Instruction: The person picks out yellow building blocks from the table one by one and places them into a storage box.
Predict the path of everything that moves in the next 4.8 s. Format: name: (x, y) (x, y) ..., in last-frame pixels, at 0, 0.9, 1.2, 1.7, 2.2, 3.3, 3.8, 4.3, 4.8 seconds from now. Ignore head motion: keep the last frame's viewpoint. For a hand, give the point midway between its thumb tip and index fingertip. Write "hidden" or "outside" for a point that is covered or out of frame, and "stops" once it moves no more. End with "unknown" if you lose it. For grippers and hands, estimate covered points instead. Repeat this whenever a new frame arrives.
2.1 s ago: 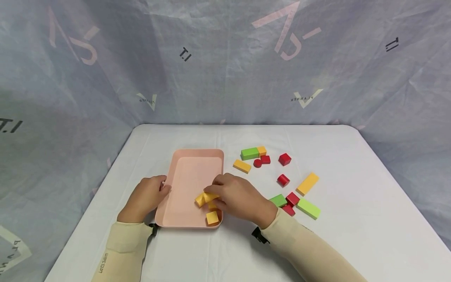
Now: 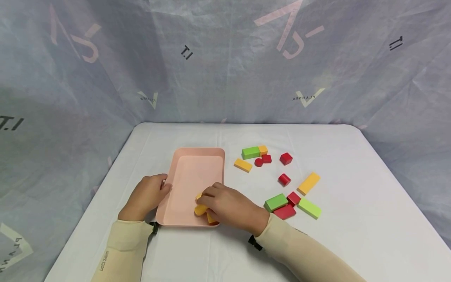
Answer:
right hand: (204, 207) (204, 207) (205, 206) (205, 205) (208, 202) (217, 189) (225, 181) (234, 174) (239, 170)

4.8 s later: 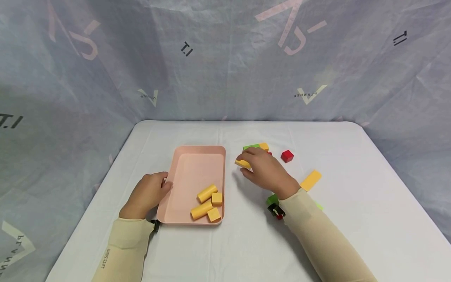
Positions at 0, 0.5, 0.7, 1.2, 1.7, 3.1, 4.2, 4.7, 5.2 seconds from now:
right hand: (239, 168) (241, 163) (241, 161) (239, 156) (239, 154) (239, 153) (239, 161) stops

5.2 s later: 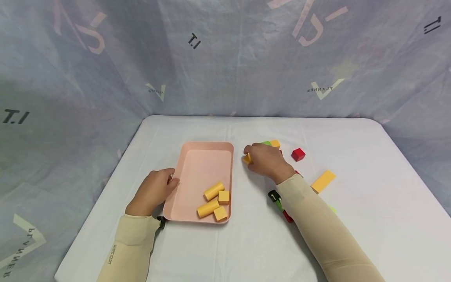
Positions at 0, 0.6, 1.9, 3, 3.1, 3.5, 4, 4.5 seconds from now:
short flat yellow rectangular block: (249, 159) (249, 156) (244, 153) (236, 157) (235, 158) (232, 159) (227, 162) (225, 165)
right hand: (247, 160) (247, 156) (242, 155) (233, 159) (232, 160) (230, 162) (225, 168) (224, 170)

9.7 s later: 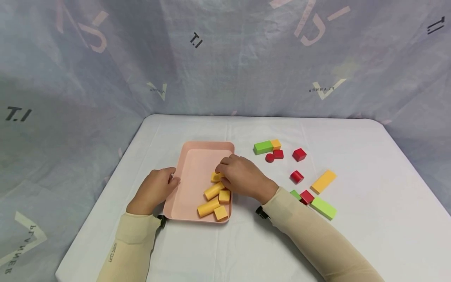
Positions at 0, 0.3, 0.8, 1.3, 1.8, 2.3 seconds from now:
right hand: (221, 176) (222, 176) (226, 170) (233, 162) (251, 149) (262, 142)

